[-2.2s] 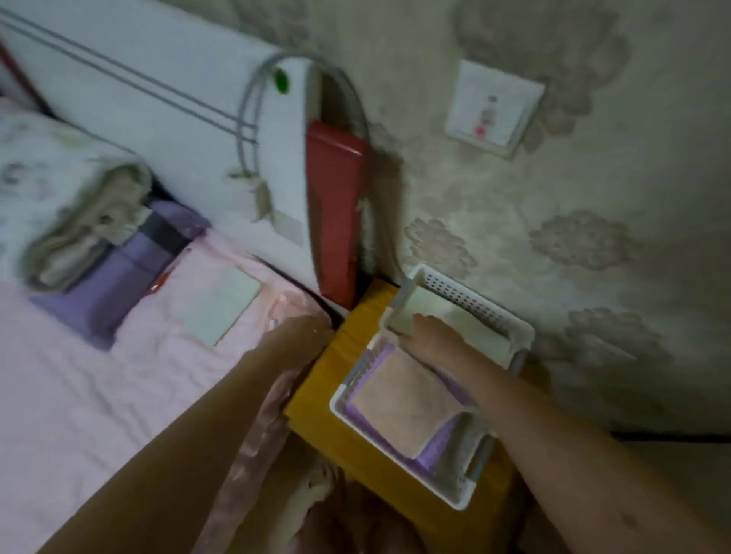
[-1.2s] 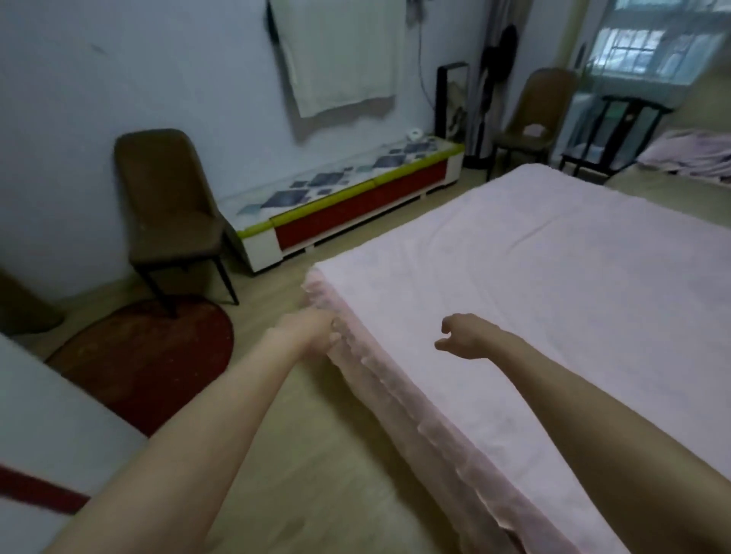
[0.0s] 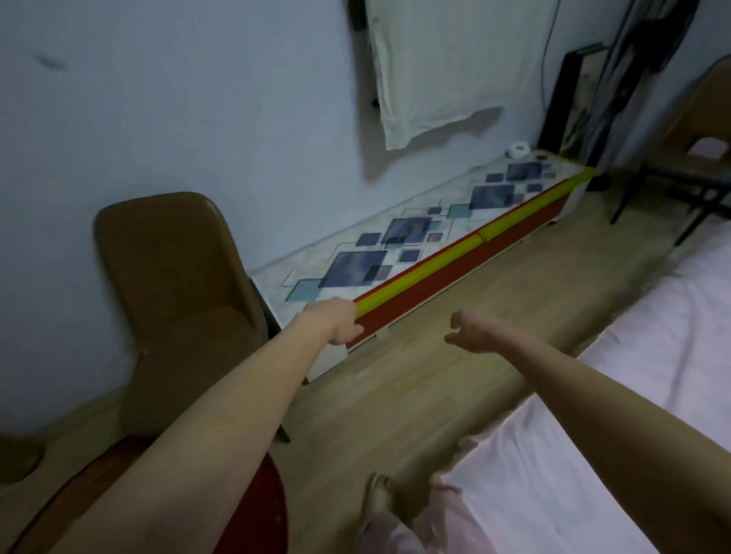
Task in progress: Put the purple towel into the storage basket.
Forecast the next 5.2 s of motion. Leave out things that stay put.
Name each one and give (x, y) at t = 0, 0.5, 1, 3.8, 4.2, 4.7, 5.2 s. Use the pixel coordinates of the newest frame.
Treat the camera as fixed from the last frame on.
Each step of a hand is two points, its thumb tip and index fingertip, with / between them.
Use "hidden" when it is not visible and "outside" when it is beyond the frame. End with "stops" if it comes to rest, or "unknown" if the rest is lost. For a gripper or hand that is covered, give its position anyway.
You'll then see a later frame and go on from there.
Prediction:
purple towel with black trim: (708, 148) (708, 148) (708, 148) (721, 162) outside outside (624, 215)
left hand: (364, 325)/(351, 315) (441, 187)/(436, 186) (559, 133)/(558, 133) outside outside outside (680, 176)/(672, 185)
right hand: (444, 335)/(454, 327) (494, 204)/(502, 204) (604, 157)/(611, 166) outside outside outside (630, 175)/(615, 193)

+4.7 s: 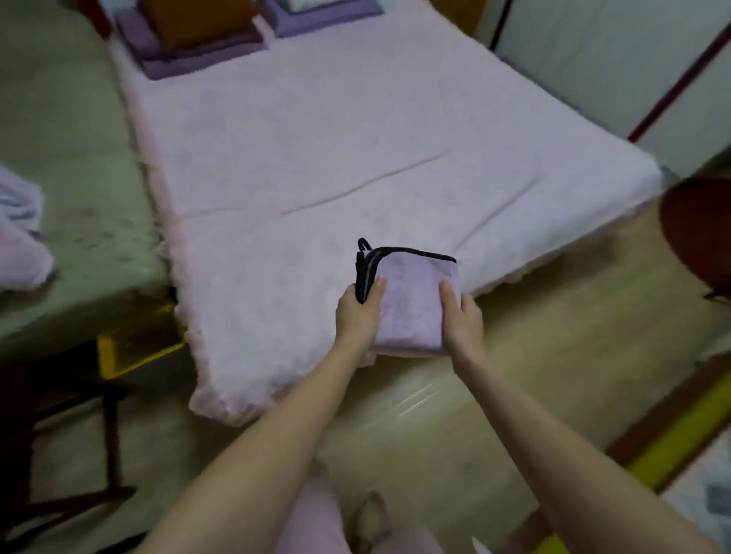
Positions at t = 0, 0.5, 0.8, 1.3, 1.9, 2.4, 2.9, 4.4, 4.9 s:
purple towel with black trim: (409, 302) (710, 205) outside outside outside outside outside outside outside
left hand: (381, 277)/(379, 294) (683, 190)/(672, 199) outside outside outside outside outside outside outside
right hand: (442, 282)/(437, 302) (730, 226)/(706, 244) outside outside outside outside outside outside outside

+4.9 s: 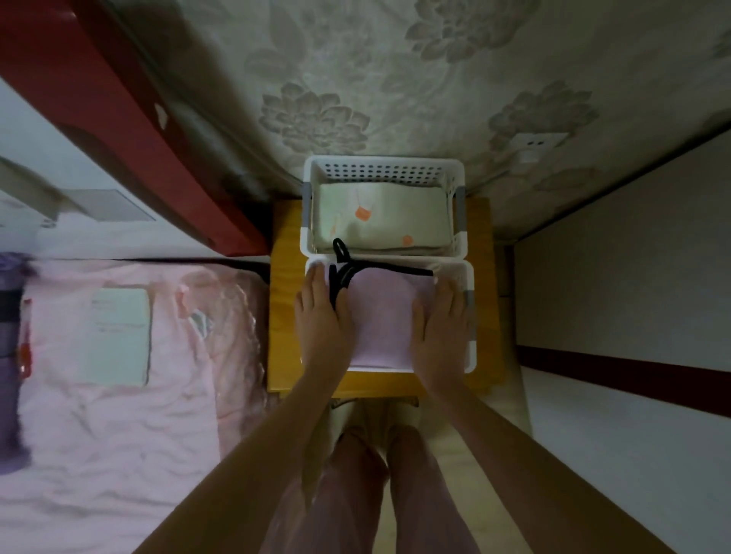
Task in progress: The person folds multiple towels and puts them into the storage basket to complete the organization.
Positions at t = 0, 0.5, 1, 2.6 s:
left hand: (341, 289)/(325, 263) (376, 305)/(362, 273) (365, 295)/(355, 268) unknown
right hand: (419, 298)/(440, 278) (378, 319)/(392, 277) (400, 298)/(404, 265) (442, 270)/(445, 262)

